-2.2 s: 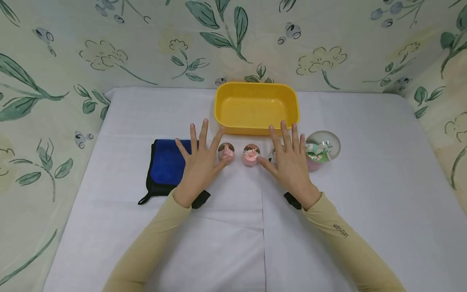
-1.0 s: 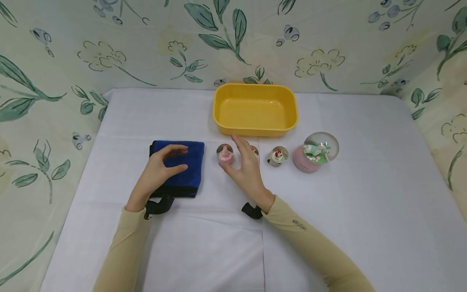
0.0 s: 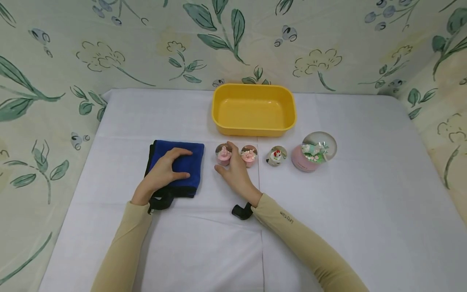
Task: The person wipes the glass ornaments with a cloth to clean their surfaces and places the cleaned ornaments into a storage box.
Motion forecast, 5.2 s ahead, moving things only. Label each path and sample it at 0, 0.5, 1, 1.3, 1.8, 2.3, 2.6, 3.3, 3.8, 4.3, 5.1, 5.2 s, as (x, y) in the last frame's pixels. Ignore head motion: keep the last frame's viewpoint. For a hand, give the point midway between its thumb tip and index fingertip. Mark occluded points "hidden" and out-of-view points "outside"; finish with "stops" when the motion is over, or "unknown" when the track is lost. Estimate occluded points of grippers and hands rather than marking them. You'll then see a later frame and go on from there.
blue and black cloth: (177, 168) (177, 168) (176, 169) (184, 164) (217, 158) (239, 162) (247, 168) (241, 168) (242, 171) (242, 174) (236, 177) (238, 177)
small pink snow globe with figurine: (223, 154) (222, 159) (218, 160) (223, 156) (250, 149) (257, 152) (261, 159) (255, 162) (256, 165) stops
left hand: (194, 164) (195, 168) (189, 165) (185, 154) (209, 143) (233, 147) (249, 162) (243, 161) (246, 169) stops
right hand: (225, 154) (224, 160) (219, 162) (224, 158) (256, 152) (265, 153) (272, 159) (266, 164) (265, 164) (268, 168) stops

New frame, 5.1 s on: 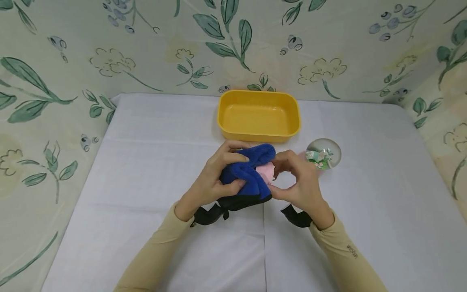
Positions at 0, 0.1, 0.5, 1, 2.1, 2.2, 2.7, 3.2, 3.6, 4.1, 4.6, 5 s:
blue and black cloth: (246, 176) (247, 176) (240, 174) (245, 175) (242, 175) (242, 175) (244, 176) (245, 176) (244, 170) (238, 165) stops
small pink snow globe with figurine: (262, 172) (263, 171) (257, 168) (262, 169) (258, 168) (259, 169) (261, 169) (263, 172) (263, 168) (275, 160) (278, 162) (271, 164)
left hand: (250, 172) (252, 172) (243, 165) (250, 169) (243, 163) (244, 163) (247, 165) (250, 172) (242, 166) (232, 157) (236, 158) (239, 161)
right hand: (271, 174) (271, 172) (270, 171) (273, 169) (270, 170) (270, 173) (271, 169) (269, 175) (272, 169) (280, 161) (280, 158) (277, 163)

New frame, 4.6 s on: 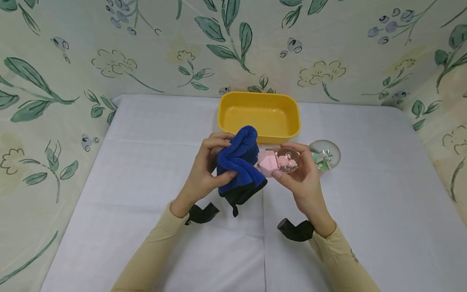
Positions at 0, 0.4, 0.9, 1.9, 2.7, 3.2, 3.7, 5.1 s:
blue and black cloth: (240, 165) (241, 167) (240, 169) (248, 176) (243, 174) (244, 174) (244, 175) (245, 178)
small pink snow globe with figurine: (277, 162) (271, 164) (265, 166) (265, 170) (262, 168) (261, 169) stops
left hand: (236, 158) (239, 161) (243, 163) (257, 180) (251, 169) (253, 173) stops
right hand: (280, 158) (277, 163) (276, 167) (274, 170) (272, 172) (268, 169) stops

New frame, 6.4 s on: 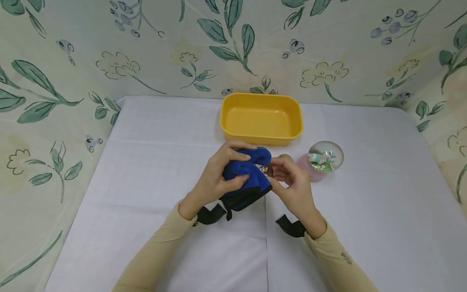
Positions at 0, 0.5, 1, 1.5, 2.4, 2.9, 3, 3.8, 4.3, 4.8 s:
blue and black cloth: (245, 178) (244, 179) (246, 180) (244, 178) (244, 177) (248, 182) (249, 182) (253, 175) (246, 175) (230, 168)
small pink snow globe with figurine: (263, 170) (263, 170) (264, 173) (264, 172) (265, 168) (269, 175) (270, 175) (271, 169) (273, 166) (279, 158)
left hand: (253, 168) (252, 167) (254, 171) (250, 164) (250, 162) (255, 170) (258, 173) (261, 175) (249, 168) (236, 160)
right hand: (268, 170) (269, 176) (269, 171) (269, 175) (273, 170) (276, 176) (277, 175) (276, 165) (284, 161) (289, 151)

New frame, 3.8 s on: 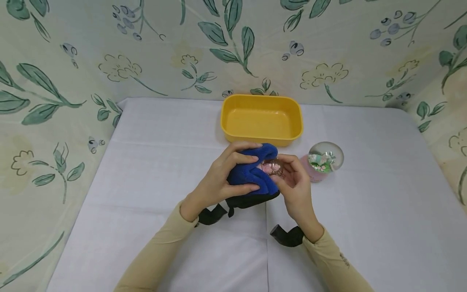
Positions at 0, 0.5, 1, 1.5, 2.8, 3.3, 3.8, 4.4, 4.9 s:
blue and black cloth: (252, 175) (246, 175) (229, 168) (222, 166) (218, 169) (219, 170) (219, 171) stops
small pink snow globe with figurine: (270, 169) (272, 167) (278, 158) (272, 138) (243, 101) (239, 102) (237, 106) (237, 109) (238, 111)
left hand: (261, 175) (248, 168) (236, 161) (229, 159) (226, 161) (227, 162) (228, 163) (229, 164) (232, 165)
right hand: (276, 165) (283, 161) (288, 152) (281, 131) (248, 91) (242, 94) (240, 98) (240, 102) (240, 105)

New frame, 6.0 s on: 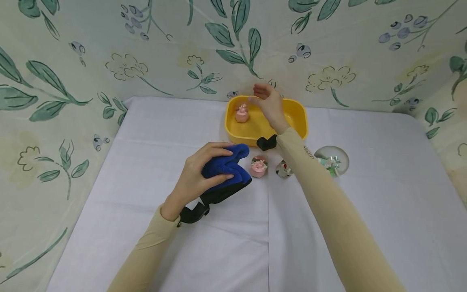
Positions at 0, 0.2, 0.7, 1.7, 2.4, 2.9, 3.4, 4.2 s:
right hand: (255, 91) (262, 87) (272, 88) (274, 135) (267, 154) (262, 161) (259, 167) (263, 159)

